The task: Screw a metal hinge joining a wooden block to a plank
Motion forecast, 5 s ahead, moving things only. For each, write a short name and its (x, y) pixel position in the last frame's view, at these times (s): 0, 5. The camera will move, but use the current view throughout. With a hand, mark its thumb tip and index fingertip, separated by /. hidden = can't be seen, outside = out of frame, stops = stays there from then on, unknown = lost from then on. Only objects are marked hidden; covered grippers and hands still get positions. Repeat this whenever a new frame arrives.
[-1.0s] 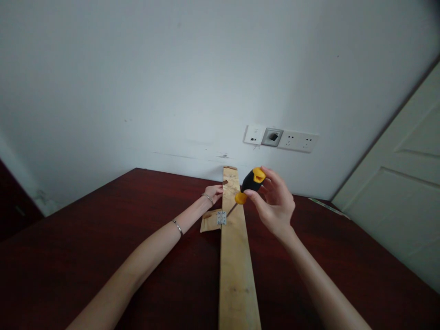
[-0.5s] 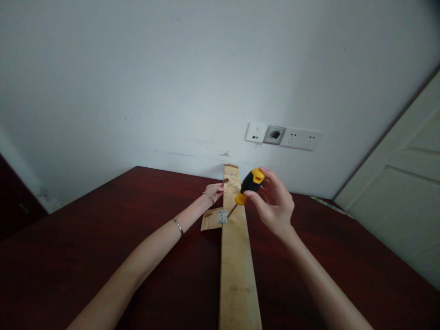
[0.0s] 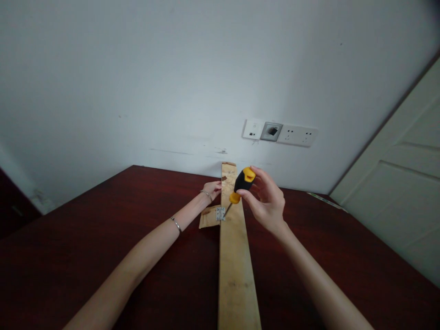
right hand: (240, 192)/(249, 170) (243, 185)/(235, 175)

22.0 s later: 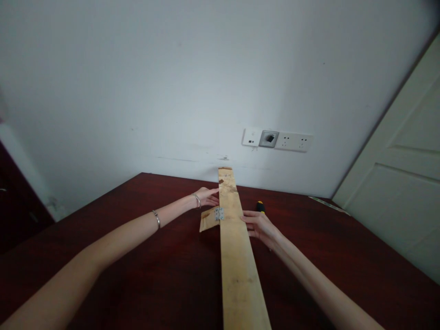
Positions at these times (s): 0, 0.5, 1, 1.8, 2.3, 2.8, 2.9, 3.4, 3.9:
small hinged wooden block: (209, 219) (209, 220) (208, 215) (210, 214) (208, 205) (225, 202) (226, 204) (228, 210) (227, 210)
left hand: (222, 190)/(219, 197) (228, 195)/(225, 199) (225, 191)/(222, 194) (204, 234)/(210, 209) (200, 211)/(204, 196) (237, 215)/(237, 187) (240, 222)/(240, 191) (233, 225)/(241, 205) (234, 222)/(244, 201)
right hand: (239, 218)/(234, 215) (239, 219)/(235, 215) (239, 226)/(234, 224) (241, 228)/(237, 227) (238, 229)/(234, 227) stops

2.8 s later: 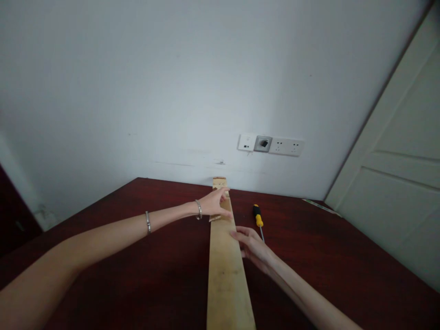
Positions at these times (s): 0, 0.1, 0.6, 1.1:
left hand: (232, 219)/(231, 191) (235, 225)/(235, 195) (228, 228)/(236, 208) (229, 226)/(239, 205)

